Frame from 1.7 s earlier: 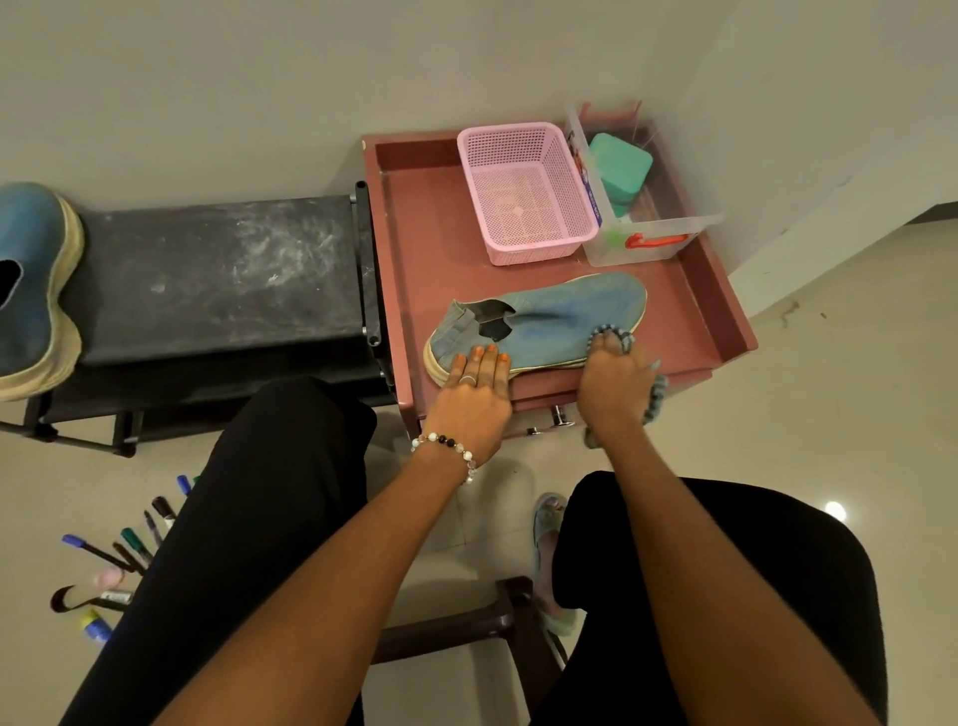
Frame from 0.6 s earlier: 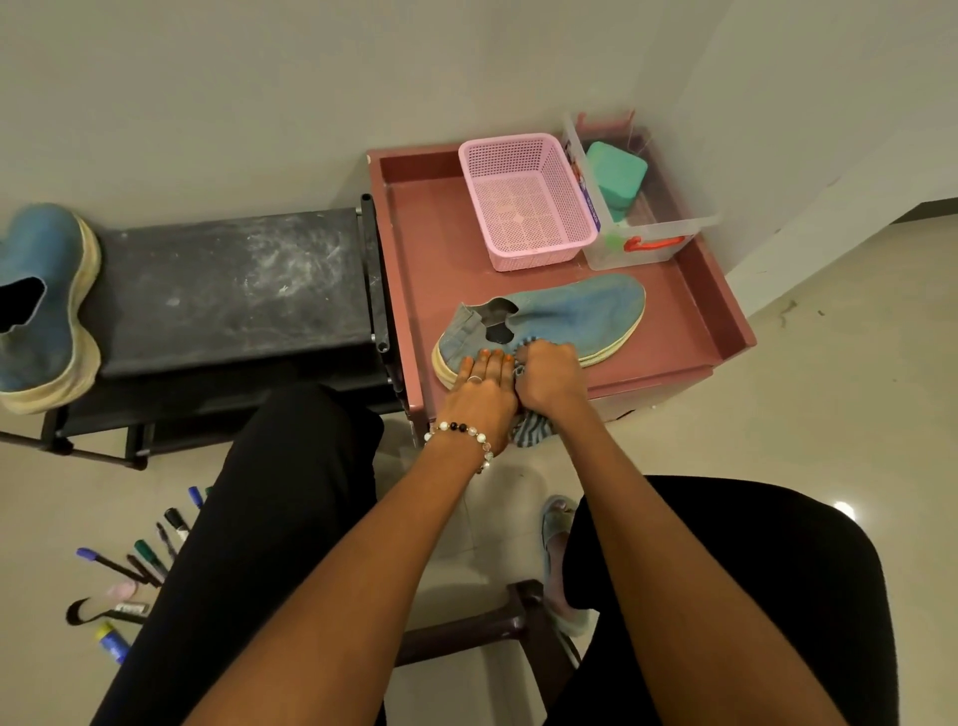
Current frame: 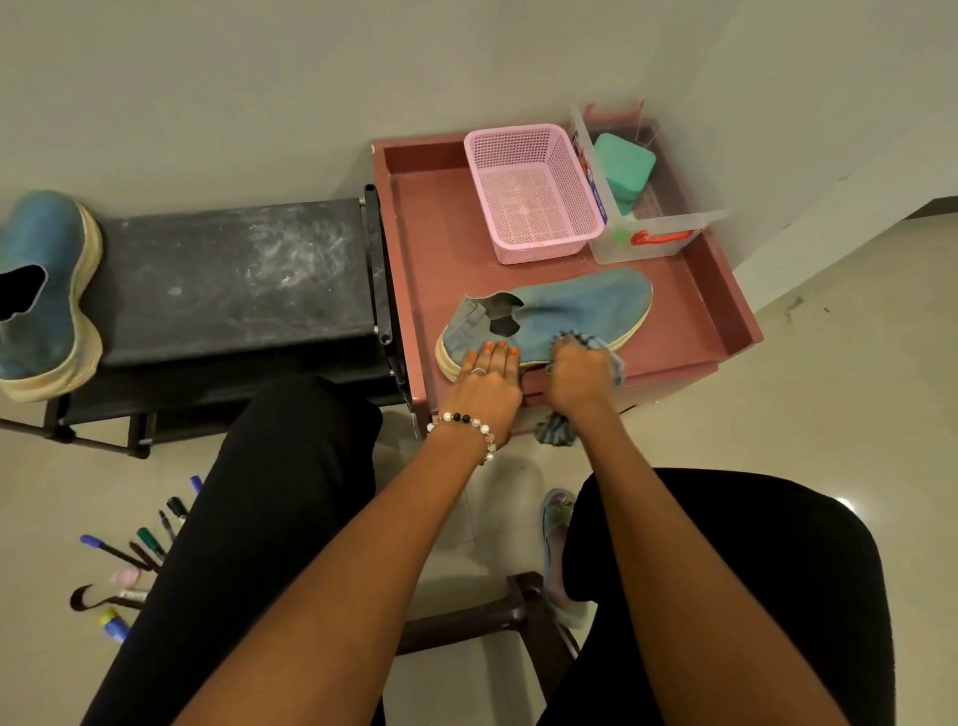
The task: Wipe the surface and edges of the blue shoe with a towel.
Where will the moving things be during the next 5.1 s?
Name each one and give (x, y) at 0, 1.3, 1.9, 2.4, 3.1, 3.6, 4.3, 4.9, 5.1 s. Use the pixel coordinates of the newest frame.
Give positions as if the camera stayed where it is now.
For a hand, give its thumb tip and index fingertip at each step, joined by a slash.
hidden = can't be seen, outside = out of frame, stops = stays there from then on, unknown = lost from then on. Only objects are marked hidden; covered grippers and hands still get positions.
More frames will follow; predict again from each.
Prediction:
blue striped towel: (578, 380) (629, 355) (625, 354) (606, 370) (599, 376) (553, 371) (522, 390) (552, 379) (511, 389)
left hand: (494, 405)/(509, 338) (495, 394)/(508, 337) (495, 396)/(509, 339) (494, 404)/(509, 340) (476, 355)/(499, 309) (445, 368)/(475, 320) (457, 362)/(476, 323) stops
right hand: (553, 362)/(554, 350) (626, 369)/(612, 321) (617, 352)/(612, 328) (581, 362)/(596, 325) (610, 360)/(596, 320) (554, 353)/(536, 327) (525, 368)/(507, 345) (523, 355)/(514, 351) (517, 381)/(497, 343)

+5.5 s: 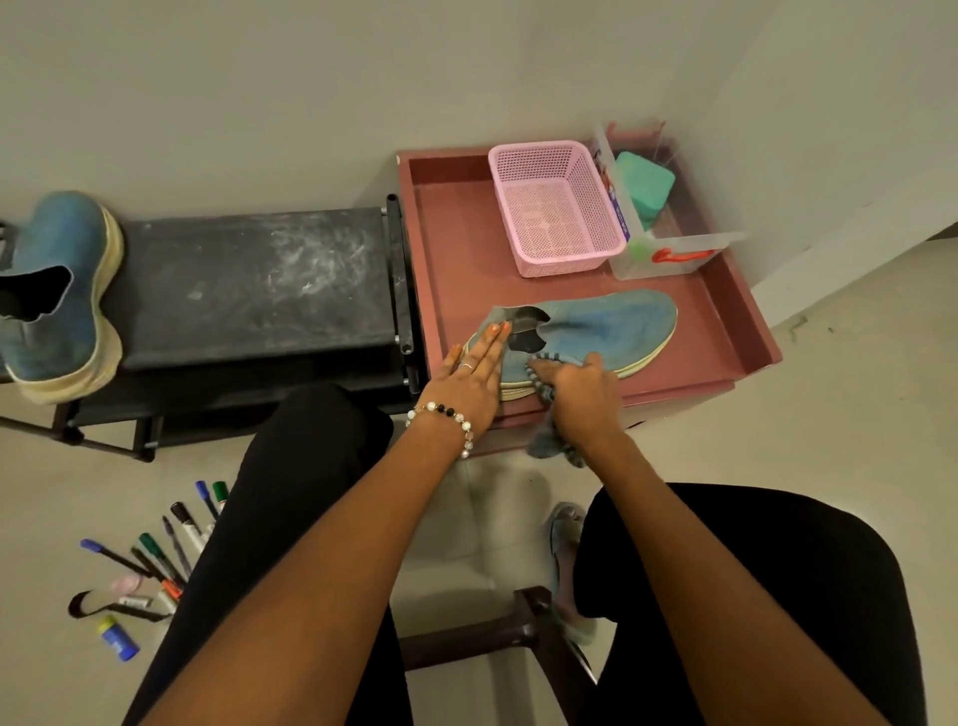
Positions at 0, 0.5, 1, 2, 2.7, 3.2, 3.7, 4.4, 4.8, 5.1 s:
blue slip-on shoe: (572, 338) (570, 339) (577, 338) (568, 312) (553, 309) (555, 306) (550, 311) (554, 314) (553, 315) (559, 320)
blue striped towel: (551, 407) (634, 414) (638, 391) (547, 354) (545, 349) (523, 360) (612, 354) (610, 343) (608, 340) (623, 351)
left hand: (485, 374)/(501, 334) (480, 375)/(501, 339) (497, 375)/(496, 366) (477, 363)/(483, 297) (468, 378)/(458, 294) (460, 371)/(437, 281) (469, 384)/(491, 304) (497, 367)/(507, 317) (499, 361)/(510, 316) (504, 364)/(519, 328)
right hand: (551, 377)/(538, 357) (634, 391)/(606, 361) (652, 360)/(642, 349) (543, 380)/(519, 344) (562, 375)/(527, 336) (523, 395)/(484, 353) (648, 344)/(642, 290) (630, 348)/(603, 315) (572, 357)/(590, 302) (639, 336)/(660, 285)

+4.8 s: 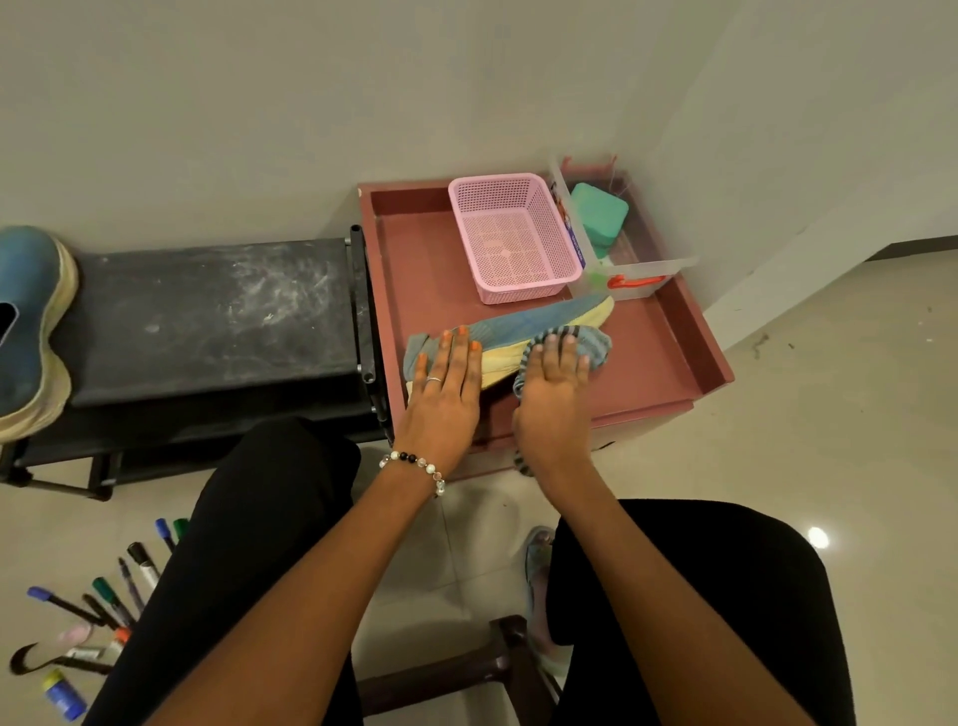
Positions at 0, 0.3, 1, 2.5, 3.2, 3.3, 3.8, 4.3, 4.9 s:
blue slip-on shoe: (509, 341) (514, 347) (515, 347) (513, 345) (518, 350) (519, 352) (523, 370) stops
blue striped towel: (563, 365) (580, 375) (569, 364) (578, 377) (591, 380) (585, 386) (598, 415) (488, 357) (547, 395)
left hand: (456, 388)/(468, 343) (461, 391)/(476, 355) (458, 394)/(474, 358) (437, 415)/(470, 348) (436, 432)/(479, 366) (449, 407)/(482, 364) (446, 430)/(470, 397) (400, 392)/(422, 352) (422, 402)/(436, 338)
right hand: (528, 382)/(544, 329) (594, 360)/(612, 311) (572, 363)/(601, 320) (607, 361)/(615, 309) (624, 340)/(621, 323) (602, 354)/(602, 330) (618, 400)/(609, 378) (509, 347)/(515, 300) (571, 375)/(564, 350)

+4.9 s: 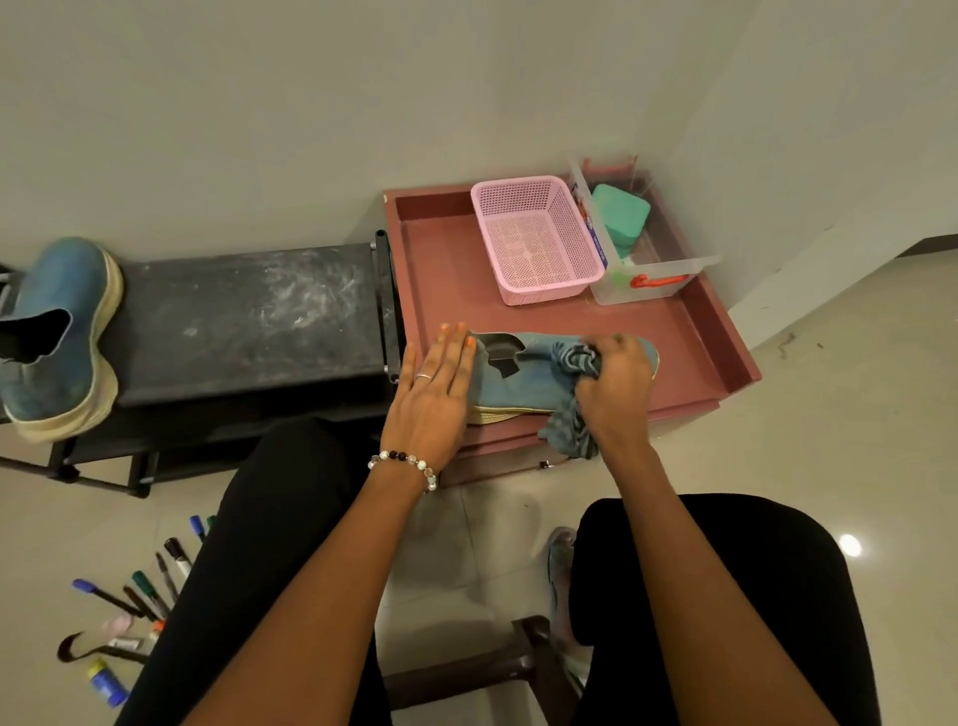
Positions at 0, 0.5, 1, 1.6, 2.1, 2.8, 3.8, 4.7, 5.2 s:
blue striped towel: (572, 395) (512, 390) (530, 362) (546, 392) (564, 401) (593, 412) (518, 402) (529, 415) (515, 414)
left hand: (448, 402)/(462, 340) (443, 399)/(466, 329) (462, 390)/(465, 329) (470, 392)/(468, 331) (470, 392)/(470, 330) (470, 396)/(468, 332) (446, 391)/(467, 330) (464, 394)/(468, 331) (441, 395)/(468, 331)
right hand: (596, 375)/(589, 350) (498, 404)/(489, 392) (536, 357)/(540, 345) (529, 405)/(522, 385) (563, 426)/(555, 398) (558, 406)/(551, 402) (495, 405)/(486, 393) (523, 370)/(522, 373) (500, 435)/(477, 379)

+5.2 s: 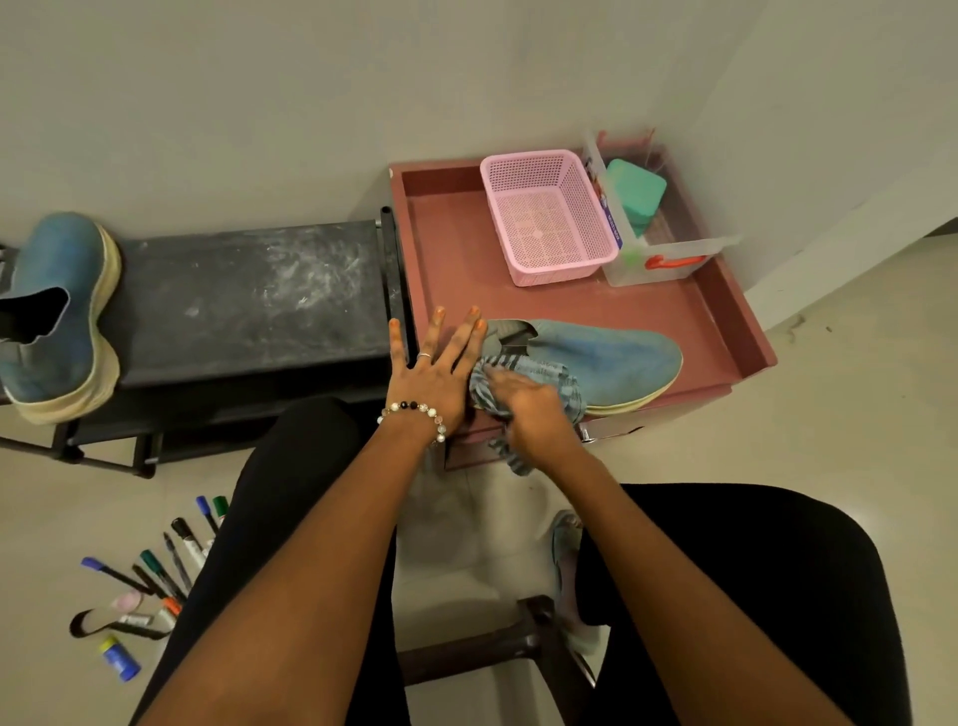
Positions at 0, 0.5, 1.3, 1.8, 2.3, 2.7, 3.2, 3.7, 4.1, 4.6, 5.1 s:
blue striped towel: (527, 397) (644, 383) (594, 403) (594, 396) (590, 396) (587, 395) (591, 396) (588, 398) (664, 380) (639, 402) (604, 408)
left hand: (451, 376)/(480, 311) (469, 368)/(487, 309) (497, 414)/(504, 362) (499, 414)/(509, 362) (499, 420)/(505, 366) (498, 420)/(504, 366) (496, 418)/(507, 365) (495, 418)/(507, 364) (500, 414)/(508, 364) stops
right hand: (511, 417)/(488, 360) (672, 365)/(658, 363) (536, 405)/(532, 380) (543, 404)/(535, 376) (551, 404)/(534, 369) (537, 398)/(523, 370) (559, 410)/(540, 372) (541, 407)/(532, 371) (650, 415)/(645, 373) (625, 439)/(628, 388) (562, 415)/(571, 388)

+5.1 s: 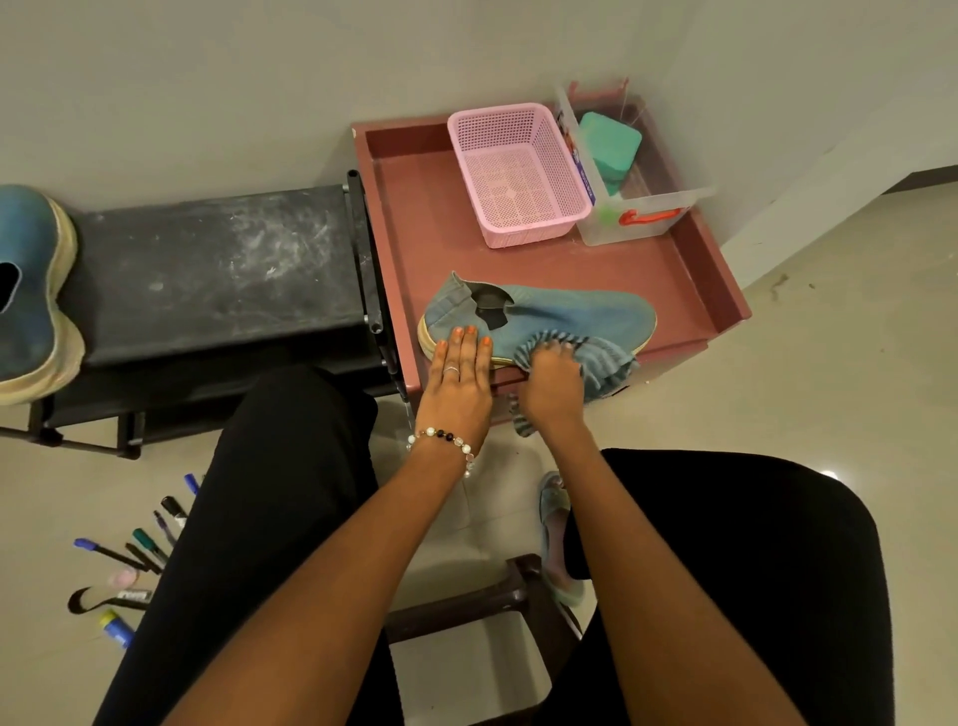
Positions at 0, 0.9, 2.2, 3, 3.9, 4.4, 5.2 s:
blue slip-on shoe: (536, 322) (537, 324) (506, 341) (495, 336) (495, 331) stops
blue striped towel: (578, 368) (577, 376) (623, 364) (552, 377) (545, 381) (550, 381) (546, 371)
left hand: (477, 379)/(480, 327) (474, 387)/(480, 327) (471, 387)/(480, 336) (462, 387)/(477, 333) (456, 399)/(473, 334) (458, 392)/(472, 335) (504, 428)/(469, 336)
right hand: (536, 376)/(545, 349) (555, 380)/(546, 362) (637, 327)/(636, 318) (570, 384)/(554, 358) (511, 386)/(507, 357) (520, 385)/(520, 371) (500, 362)/(501, 348)

